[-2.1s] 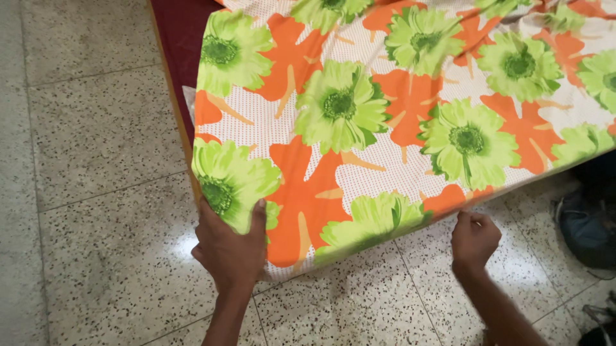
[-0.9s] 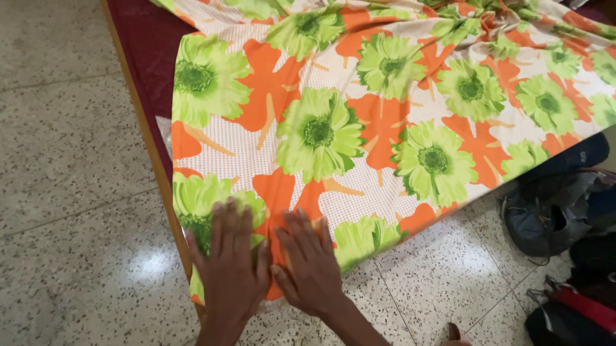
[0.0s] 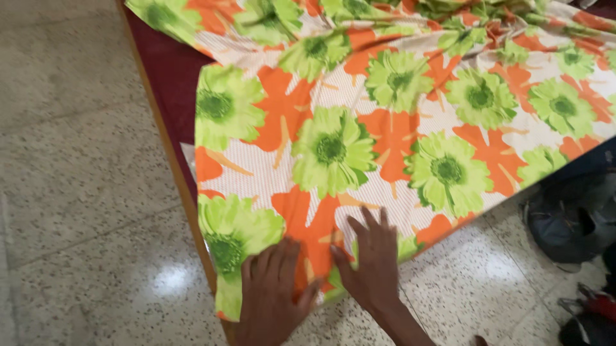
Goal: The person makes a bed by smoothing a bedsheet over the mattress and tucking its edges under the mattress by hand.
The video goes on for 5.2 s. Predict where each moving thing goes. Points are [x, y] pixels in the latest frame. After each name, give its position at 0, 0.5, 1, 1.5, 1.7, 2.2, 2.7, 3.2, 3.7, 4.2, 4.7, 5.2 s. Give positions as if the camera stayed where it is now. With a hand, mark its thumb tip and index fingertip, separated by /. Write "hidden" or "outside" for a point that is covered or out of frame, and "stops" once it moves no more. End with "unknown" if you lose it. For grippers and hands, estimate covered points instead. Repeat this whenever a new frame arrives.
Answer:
green and orange floral bedsheet: [371, 130] [345, 57] [357, 29] [363, 36] [349, 30] [359, 41] [349, 45] [333, 28] [328, 16] [341, 12] [309, 11] [300, 14]
left hand: [317, 285]/[296, 240] [258, 172]/[241, 132] [253, 148]/[242, 111] [249, 120]/[250, 83] [240, 110]/[246, 71] [245, 111]/[254, 82] [245, 91]/[248, 85] [236, 70]/[244, 49] [190, 37]/[211, 28] [170, 32]/[186, 23] [137, 26]/[150, 6] [134, 28]/[153, 12]
right hand: [334, 247]/[355, 216] [268, 180]/[291, 151] [276, 166]/[294, 145] [286, 159]/[297, 143] [290, 163]/[297, 148] [272, 167]/[278, 153] [237, 172]/[244, 164] [236, 138]/[247, 122] [237, 146]/[250, 115] [225, 163]/[237, 152] [236, 143]/[249, 140] [186, 151]/[201, 136]

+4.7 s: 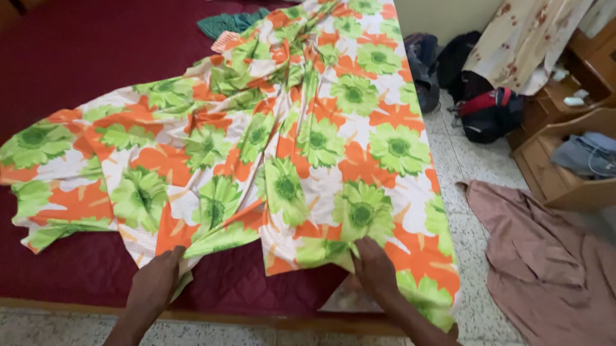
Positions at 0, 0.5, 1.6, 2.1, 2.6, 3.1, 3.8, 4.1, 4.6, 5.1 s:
green and orange floral bedsheet: [269, 149] [268, 156] [284, 150] [283, 149] [288, 162] [296, 165] [294, 184] [289, 189] [288, 187] [283, 174]
left hand: [191, 274]/[181, 253] [182, 279]/[180, 255] [269, 287]/[273, 277] [259, 294]/[265, 281] [235, 291]/[239, 287] [258, 284]/[257, 296] [252, 293]/[258, 298] [242, 299]/[250, 304] [244, 297]/[252, 297] [225, 274]/[202, 272]
right hand: [353, 254]/[354, 244] [339, 290]/[337, 273] [338, 329]/[327, 317] [350, 319]/[355, 318] [426, 301]/[423, 306] [434, 307]/[427, 309] [436, 309]/[431, 314] [441, 310]/[432, 314] [442, 310]/[438, 315] [423, 304]/[439, 305]

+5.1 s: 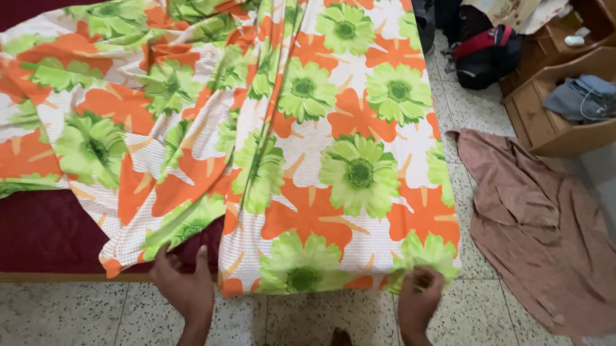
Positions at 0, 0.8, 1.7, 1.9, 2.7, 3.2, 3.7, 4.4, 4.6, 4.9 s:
green and orange floral bedsheet: [265, 130] [223, 141] [221, 144] [222, 148] [262, 159] [286, 163] [285, 174] [292, 187] [297, 189] [297, 186]
left hand: [198, 247]/[170, 246] outside [94, 302]/[91, 308] [83, 313]/[75, 323] [257, 275]/[257, 272] [262, 287]/[267, 282] [265, 294]/[269, 286] [260, 296]/[267, 283] stops
right hand: [414, 273]/[431, 274] [279, 275]/[285, 243] [279, 270]/[291, 242] [277, 273]/[289, 243] [427, 260]/[422, 267] [428, 268]/[422, 268] [428, 269]/[420, 270] [440, 281]/[429, 274] [442, 281]/[433, 275] [444, 279]/[435, 278]

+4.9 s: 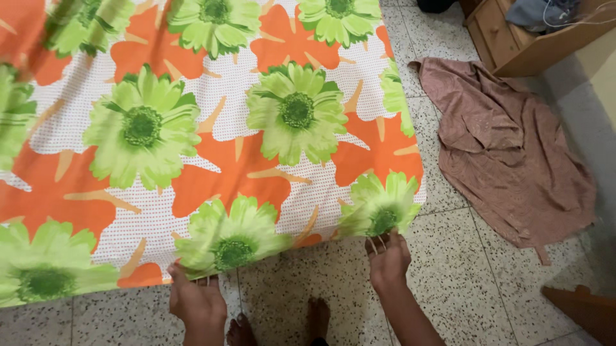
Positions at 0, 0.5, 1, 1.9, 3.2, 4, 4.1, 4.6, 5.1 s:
green and orange floral bedsheet: [207, 135] [212, 137] [205, 135] [199, 123] [207, 126] [209, 124] [208, 122] [228, 112] [278, 118]
left hand: [170, 271]/[181, 257] [174, 275]/[183, 265] [174, 272]/[181, 260] [186, 266]/[191, 261] [222, 194]/[229, 205] [208, 196]/[216, 210] [214, 199]/[219, 214] [318, 217]/[320, 220] [328, 204]/[328, 209]
right hand: [397, 228]/[388, 228] [411, 225]/[404, 221] [401, 227]/[394, 223] [392, 229]/[387, 229] [392, 184]/[370, 199] [420, 189]/[383, 205] [423, 193]/[381, 203] [419, 203]/[381, 208] [422, 207]/[382, 210]

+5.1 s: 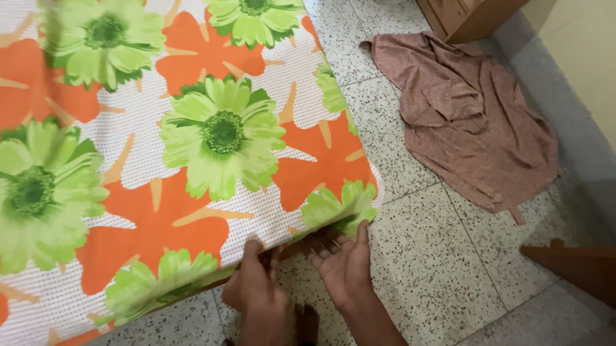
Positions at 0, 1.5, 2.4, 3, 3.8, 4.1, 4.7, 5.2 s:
green and orange floral bedsheet: [173, 149] [137, 152] [141, 174] [139, 163] [145, 169] [139, 171] [128, 171] [122, 160]
left hand: [255, 241]/[258, 245] [186, 256]/[211, 237] [199, 280]/[193, 279] [182, 288]/[186, 281] [171, 306]/[179, 292] [162, 317]/[170, 300] [171, 319]/[176, 309] [114, 328]/[125, 315]
right hand: [367, 222]/[327, 228] [336, 229]/[305, 225] [288, 249]/[290, 238] [307, 257]/[305, 253] [313, 247]/[314, 234] [317, 258]/[320, 246] [314, 256]/[320, 251] [343, 231]/[341, 227]

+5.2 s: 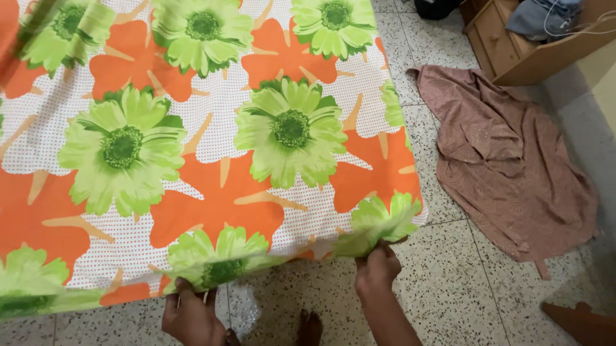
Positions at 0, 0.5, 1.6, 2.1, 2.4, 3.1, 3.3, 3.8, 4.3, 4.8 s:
green and orange floral bedsheet: [207, 144] [205, 140] [193, 136] [197, 137] [198, 133] [185, 144] [183, 149] [190, 150] [192, 144] [200, 140]
left hand: [176, 284]/[183, 276] [183, 289]/[191, 290] [201, 248]/[217, 242] [209, 223]/[220, 222] [223, 235]/[229, 237] [221, 247]/[226, 243] [214, 250]/[236, 241] [236, 229]/[251, 217] [260, 223]/[263, 225] [276, 236]/[281, 241]
right hand: [380, 239]/[377, 235] [383, 250]/[383, 254] [362, 232]/[345, 234] [352, 206]/[340, 212] [351, 210]/[344, 212] [308, 228]/[305, 245] [309, 228]/[308, 245] [317, 228]/[314, 247] [322, 226]/[318, 245] [365, 231]/[329, 231]

